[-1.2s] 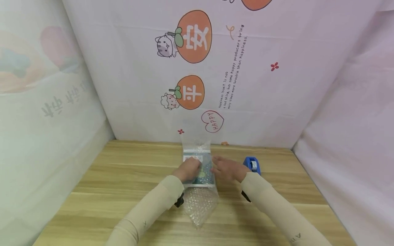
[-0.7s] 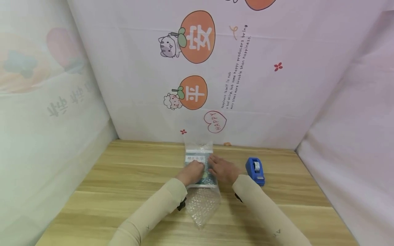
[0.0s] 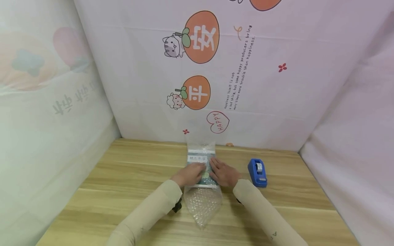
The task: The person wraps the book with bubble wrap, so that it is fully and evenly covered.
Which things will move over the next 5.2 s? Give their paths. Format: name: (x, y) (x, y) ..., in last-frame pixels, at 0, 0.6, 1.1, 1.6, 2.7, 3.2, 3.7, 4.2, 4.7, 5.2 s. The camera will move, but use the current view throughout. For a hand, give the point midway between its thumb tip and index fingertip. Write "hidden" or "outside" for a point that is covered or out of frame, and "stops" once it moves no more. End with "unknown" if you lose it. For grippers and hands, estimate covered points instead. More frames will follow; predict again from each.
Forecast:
clear bubble wrap sheet: (203, 180) (202, 180) (202, 180) (202, 181) (203, 170) stops
left hand: (208, 171) (201, 181) (203, 205) (209, 215) (206, 181) (206, 165) (205, 162) (205, 163) (205, 163) (202, 159)
right hand: (215, 167) (214, 168) (214, 168) (214, 168) (215, 159) (216, 161) (216, 160) (212, 166) (213, 169) (213, 169)

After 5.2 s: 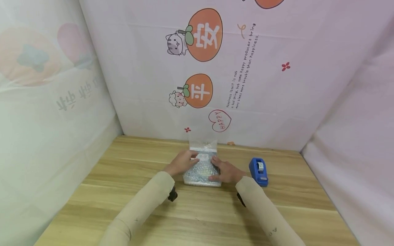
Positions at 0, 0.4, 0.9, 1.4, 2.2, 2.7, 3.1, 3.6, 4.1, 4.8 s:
left hand: (203, 158) (205, 173) (208, 183) stops
right hand: (214, 168) (214, 168) (214, 168) (214, 167) (214, 166) (216, 154) (219, 149) (222, 143) (220, 143) (218, 138)

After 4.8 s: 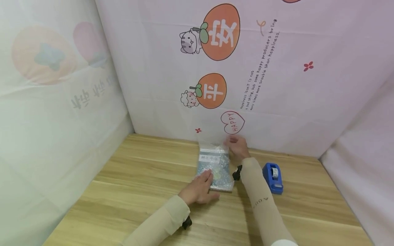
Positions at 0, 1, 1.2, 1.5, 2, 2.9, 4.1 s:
right hand: (230, 140) (215, 139) (216, 142) (217, 150) (216, 158) (216, 164) (216, 174)

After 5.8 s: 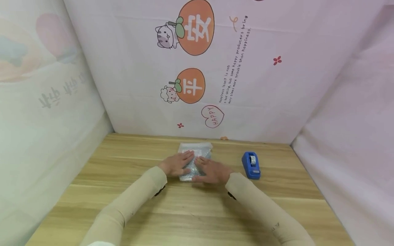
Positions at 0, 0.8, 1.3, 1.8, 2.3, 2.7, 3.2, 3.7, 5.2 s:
piece of clear tape: hidden hidden hidden hidden hidden hidden hidden (257, 170) (256, 178)
right hand: (198, 169) (225, 155) (258, 162) (262, 169) (261, 173) (262, 171) (262, 172) (262, 171) (261, 182)

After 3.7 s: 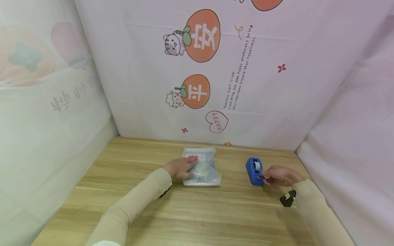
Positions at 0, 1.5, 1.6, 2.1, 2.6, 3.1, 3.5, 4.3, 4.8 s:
piece of clear tape: (261, 176) (260, 184) (261, 184) (261, 184) (264, 186) (242, 177) (218, 174) (201, 170) (200, 171)
right hand: (266, 177) (265, 188) (266, 187) (266, 186) (269, 189) (245, 179) (224, 175) (204, 170) (203, 172)

